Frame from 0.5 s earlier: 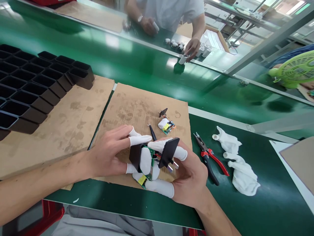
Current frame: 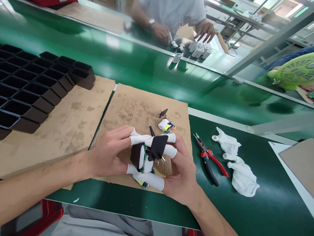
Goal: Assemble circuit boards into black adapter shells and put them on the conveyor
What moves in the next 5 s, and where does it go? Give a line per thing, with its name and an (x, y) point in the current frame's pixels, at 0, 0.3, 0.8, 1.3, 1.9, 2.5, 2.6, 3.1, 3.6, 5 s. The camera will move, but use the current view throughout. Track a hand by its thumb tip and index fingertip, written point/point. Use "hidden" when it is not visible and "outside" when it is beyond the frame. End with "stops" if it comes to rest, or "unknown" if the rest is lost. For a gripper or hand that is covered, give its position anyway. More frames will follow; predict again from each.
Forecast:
black adapter shell: (136, 156) (137, 156) (140, 155) (137, 157) (137, 156) (137, 156) (137, 156) (138, 155) (137, 155) (140, 137)
green circuit board with black plug cover: (146, 159) (145, 157) (156, 165) (149, 163) (147, 162) (146, 161) (145, 160) (142, 160) (142, 159) (144, 144)
right hand: (135, 176)/(143, 149) (133, 173)/(141, 146) (149, 195)/(163, 150) (139, 191)/(151, 158) (137, 183)/(151, 158) (137, 176)/(147, 156) (136, 175)/(145, 152) (141, 161)/(149, 143) (150, 152)/(148, 145) (140, 148)/(144, 137)

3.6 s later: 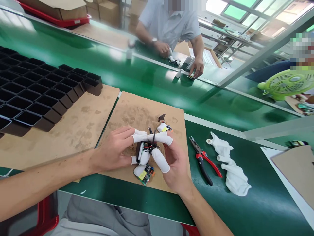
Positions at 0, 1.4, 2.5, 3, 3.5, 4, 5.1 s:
black adapter shell: (139, 152) (141, 138) (138, 136) (136, 138) (135, 139) (141, 142) (152, 141)
green circuit board with black plug cover: (143, 153) (145, 142) (144, 138) (143, 136) (144, 136) (147, 126) (149, 125)
left hand: (139, 152)/(148, 141) (136, 142)/(139, 135) (147, 148)/(144, 127) (145, 148)/(138, 131) (141, 142)/(137, 127) (147, 155)/(141, 130) (149, 157)/(149, 138)
right hand: (150, 148)/(149, 141) (142, 146)/(145, 136) (151, 147)/(152, 141) (148, 150)/(140, 146) (145, 145)/(149, 135) (149, 142)/(139, 146) (153, 139)/(139, 140)

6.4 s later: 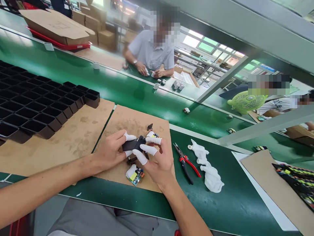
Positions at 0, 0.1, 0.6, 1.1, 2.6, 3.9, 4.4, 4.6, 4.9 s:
black adapter shell: (130, 146) (129, 143) (132, 147) (131, 146) (128, 140) (156, 134) (132, 143) stops
green circuit board with black plug cover: (139, 143) (137, 141) (136, 142) (134, 141) (129, 139) hidden hidden hidden hidden
left hand: (128, 146)/(129, 145) (128, 145)/(129, 143) (138, 151)/(134, 144) (136, 151)/(133, 141) (131, 148)/(133, 144) (127, 141)/(131, 127) (133, 148)/(134, 141) (134, 148)/(133, 142) (133, 151)/(133, 143)
right hand: (137, 151)/(139, 147) (140, 148)/(140, 145) (145, 147)/(136, 143) (144, 146)/(135, 140) (137, 151)/(128, 144) (160, 133)/(153, 128) (131, 150)/(134, 137) (133, 149)/(134, 140) (132, 150)/(135, 142)

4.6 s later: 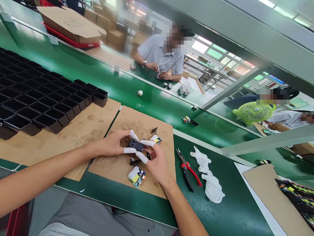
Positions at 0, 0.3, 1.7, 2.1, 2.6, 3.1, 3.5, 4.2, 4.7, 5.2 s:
black adapter shell: (136, 146) (136, 147) (136, 152) (136, 152) (137, 149) (136, 149) (136, 149) (137, 152) (136, 152) (136, 145)
left hand: (138, 151)/(137, 145) (137, 154)/(137, 146) (138, 157)/(141, 143) (134, 146)/(132, 143) (135, 149)/(133, 145) (134, 148)/(132, 144) (135, 148)/(133, 145) (136, 156)/(135, 150) (137, 156)/(135, 150) (135, 150)/(129, 151)
right hand: (136, 151)/(138, 142) (136, 153)/(138, 144) (141, 144)/(138, 141) (146, 148)/(144, 147) (141, 153)/(141, 150) (141, 151)/(141, 148) (141, 151)/(141, 147) (140, 156)/(138, 148) (141, 158)/(136, 153) (140, 154)/(133, 152)

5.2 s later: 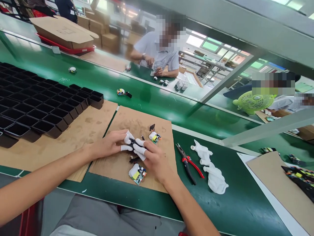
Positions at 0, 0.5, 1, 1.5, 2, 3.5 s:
black adapter shell: (133, 144) (131, 133) (131, 128) (127, 129) (128, 136) (130, 130)
left hand: (132, 149)/(127, 151) (118, 121)/(119, 118) (112, 117)/(114, 118) (110, 115)/(113, 118) (115, 121)/(117, 123) (105, 111)/(110, 118)
right hand: (139, 153)/(131, 151) (135, 139)/(129, 134) (132, 133)/(131, 131) (128, 131)/(133, 126) (132, 139)/(132, 134) (132, 131)/(135, 131)

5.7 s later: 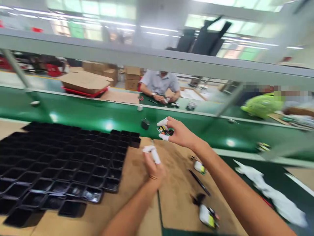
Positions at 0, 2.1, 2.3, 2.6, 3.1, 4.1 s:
green circuit board with black plug cover: (164, 130) hidden hidden hidden hidden (197, 183)
black adapter shell: hidden (69, 220) (69, 220) (69, 220) (146, 218) (176, 179)
left hand: (155, 149)/(155, 150) outside outside outside (148, 218)/(150, 216) (173, 193)/(171, 167)

